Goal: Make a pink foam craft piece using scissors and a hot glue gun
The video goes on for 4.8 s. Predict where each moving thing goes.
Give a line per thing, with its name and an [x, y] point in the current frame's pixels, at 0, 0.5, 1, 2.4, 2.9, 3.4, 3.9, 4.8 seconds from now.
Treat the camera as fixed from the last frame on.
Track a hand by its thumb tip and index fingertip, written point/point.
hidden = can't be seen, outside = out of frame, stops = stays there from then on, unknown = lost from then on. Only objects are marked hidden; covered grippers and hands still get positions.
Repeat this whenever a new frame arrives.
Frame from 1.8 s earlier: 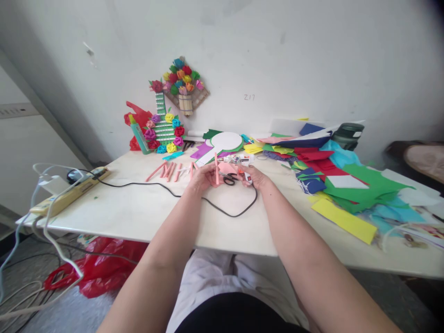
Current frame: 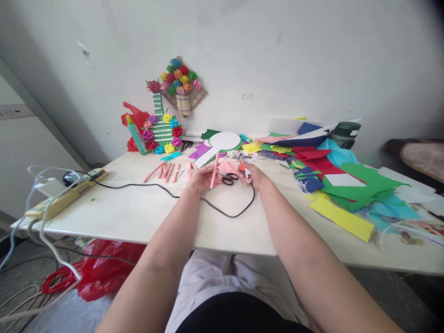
right hand: [242, 160]/[240, 170] [241, 162]/[238, 171] [239, 162]/[237, 172] [243, 160]/[239, 171] [243, 160]/[239, 170] [240, 162]/[238, 172] [236, 164]/[236, 174] [232, 166]/[235, 174]

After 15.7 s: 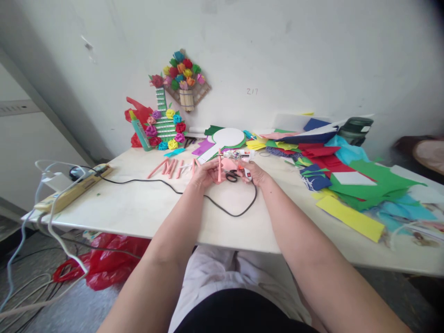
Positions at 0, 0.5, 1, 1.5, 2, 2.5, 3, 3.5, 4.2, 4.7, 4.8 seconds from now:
pink rolled foam tube: [219, 166] [217, 164] [217, 163] [217, 162] [216, 161] [215, 161] [215, 159] stops
white corded hot glue gun: [245, 164] [245, 164] [245, 164] [245, 165] [244, 165] [243, 162] [231, 158] [236, 158] stops
left hand: [217, 164]/[219, 159] [215, 163]/[216, 158] [214, 162]/[216, 157] [213, 163]/[215, 157] [213, 163]/[213, 157] [213, 163]/[213, 156] [213, 160]/[212, 154] [212, 160]/[213, 157] stops
right hand: [238, 160]/[239, 170] [236, 162]/[239, 171] [235, 163]/[239, 171] [235, 163]/[238, 171] [235, 163]/[238, 172] [233, 162]/[237, 169] [220, 165]/[223, 165] [223, 163]/[228, 162] stops

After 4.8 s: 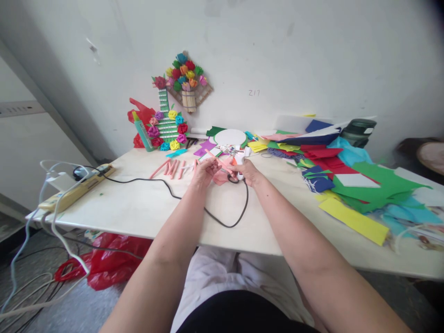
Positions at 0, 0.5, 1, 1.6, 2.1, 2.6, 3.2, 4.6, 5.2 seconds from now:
white corded hot glue gun: [239, 158] [249, 161] [248, 164] [248, 165] [249, 166] [248, 165] [248, 166] [243, 165] [243, 165]
right hand: [226, 167]/[230, 166] [242, 158]/[241, 166] [240, 162]/[241, 172] [238, 165]/[240, 174] [241, 168]/[244, 175] [240, 166]/[242, 173] [239, 167]/[244, 175] [234, 171]/[236, 175] [234, 171]/[235, 175]

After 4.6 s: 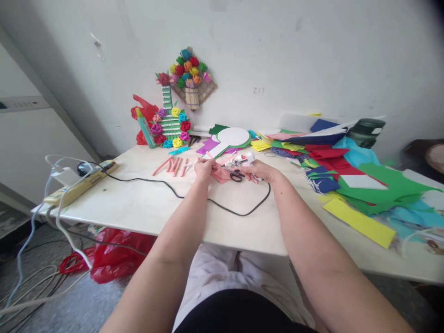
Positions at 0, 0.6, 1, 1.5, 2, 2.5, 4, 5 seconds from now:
right hand: [238, 169]/[239, 174] [237, 170]/[238, 174] [238, 170]/[239, 173] [237, 171]/[243, 175] [238, 171]/[246, 176] [240, 169]/[248, 175] [245, 167]/[248, 175] [247, 163]/[247, 172]

